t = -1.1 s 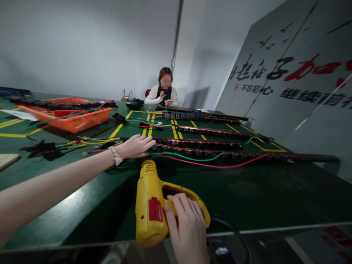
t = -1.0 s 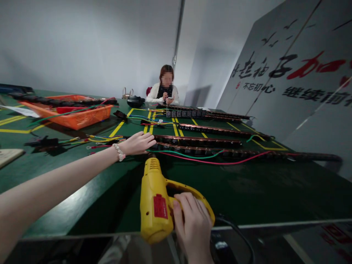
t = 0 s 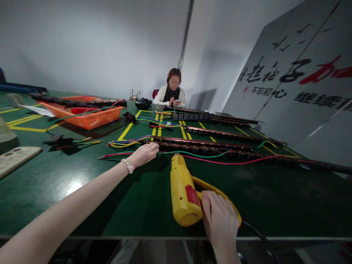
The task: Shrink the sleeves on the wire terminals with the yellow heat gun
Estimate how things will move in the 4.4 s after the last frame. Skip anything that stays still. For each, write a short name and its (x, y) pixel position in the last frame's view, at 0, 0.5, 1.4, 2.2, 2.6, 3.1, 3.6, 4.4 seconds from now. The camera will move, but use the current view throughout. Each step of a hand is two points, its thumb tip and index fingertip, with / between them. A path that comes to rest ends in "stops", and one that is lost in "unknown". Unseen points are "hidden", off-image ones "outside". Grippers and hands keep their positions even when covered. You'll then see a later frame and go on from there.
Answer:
yellow heat gun: (190, 194) (176, 197) (119, 200) (174, 191) (164, 190) (118, 192) (105, 193) (156, 188)
long black socket strip with red and green wires: (238, 155) (237, 157) (221, 156) (217, 156) (214, 155) (218, 152) stops
left hand: (156, 154)/(156, 153) (119, 161)/(120, 161) (104, 151)/(98, 162) (102, 148)/(93, 159) (100, 146)/(93, 158) (102, 147)/(96, 159) (104, 151)/(102, 158) (106, 153)/(108, 152)
right hand: (206, 195)/(202, 198) (190, 202)/(186, 203) (128, 218)/(137, 199) (179, 222)/(193, 205) (168, 227)/(182, 207) (124, 220)/(137, 201) (114, 221)/(130, 198) (164, 217)/(175, 200)

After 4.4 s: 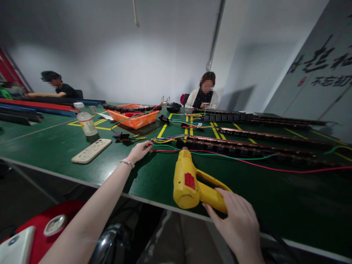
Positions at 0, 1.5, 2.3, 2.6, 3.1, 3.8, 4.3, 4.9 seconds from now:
yellow heat gun: (191, 182) (148, 175) (178, 182) (201, 189) (202, 190) (156, 184) (156, 185) (197, 188)
left hand: (152, 147)/(153, 146) (150, 149)/(152, 148) (153, 149)/(152, 149) (152, 148)/(154, 148) (153, 147)/(150, 155) (153, 147)/(150, 155) (152, 147)/(148, 154) (151, 145)/(144, 153)
right hand: (207, 202)/(216, 190) (156, 192)/(168, 185) (191, 199)/(201, 192) (223, 200)/(224, 198) (226, 202)/(226, 205) (176, 187)/(179, 192) (177, 188)/(180, 192) (225, 194)/(220, 192)

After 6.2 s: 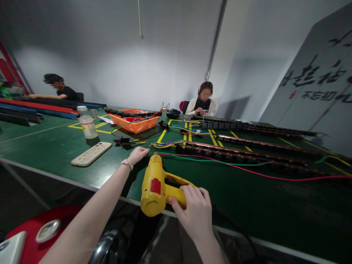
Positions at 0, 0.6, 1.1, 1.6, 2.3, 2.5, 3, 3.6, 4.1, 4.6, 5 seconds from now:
yellow heat gun: (158, 186) (165, 188) (197, 193) (194, 191) (155, 187) (155, 187) (180, 188) (195, 189) (179, 186) (153, 187) (164, 188)
right hand: (174, 196)/(180, 192) (179, 206)/(187, 191) (210, 214)/(220, 201) (205, 212)/(217, 203) (165, 201)/(176, 193) (166, 202)/(178, 192) (192, 203)/(202, 194) (207, 210)/(219, 199) (189, 205)/(200, 197) (164, 202)/(175, 192) (176, 203)/(187, 194)

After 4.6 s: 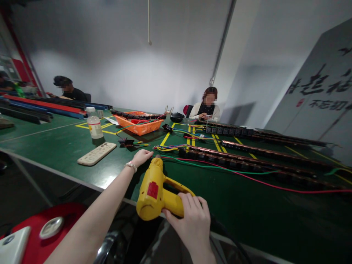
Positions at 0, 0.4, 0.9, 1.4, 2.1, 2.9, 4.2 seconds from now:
yellow heat gun: (156, 190) (167, 191) (199, 196) (198, 195) (157, 191) (189, 198) (163, 191)
right hand: (167, 206)/(178, 197) (179, 208)/(190, 199) (210, 218)/(225, 209) (208, 219)/(224, 213) (169, 208)/(181, 199) (214, 209)/(214, 207) (188, 197)/(187, 200)

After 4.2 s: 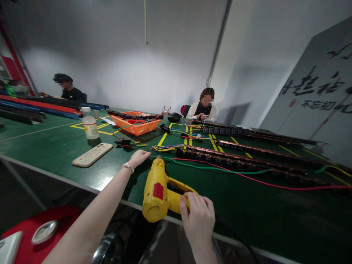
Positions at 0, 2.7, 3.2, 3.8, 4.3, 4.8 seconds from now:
yellow heat gun: (161, 191) (180, 198) (180, 198) (180, 197) (150, 191) (159, 193)

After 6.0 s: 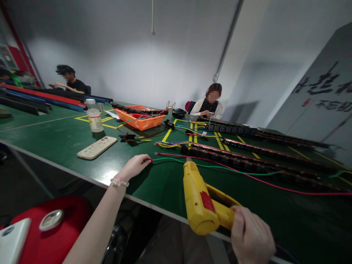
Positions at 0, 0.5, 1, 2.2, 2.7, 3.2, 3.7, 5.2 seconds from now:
yellow heat gun: (205, 199) (164, 201) (157, 198) (188, 203) (214, 204) (189, 207) (166, 195) (181, 198)
right hand: (238, 212)/(232, 209) (199, 203)/(192, 203) (183, 209)/(182, 191) (178, 241)/(195, 190) (203, 230)/(218, 196) (173, 246)/(195, 197) (150, 236)/(172, 186) (165, 232)/(188, 190)

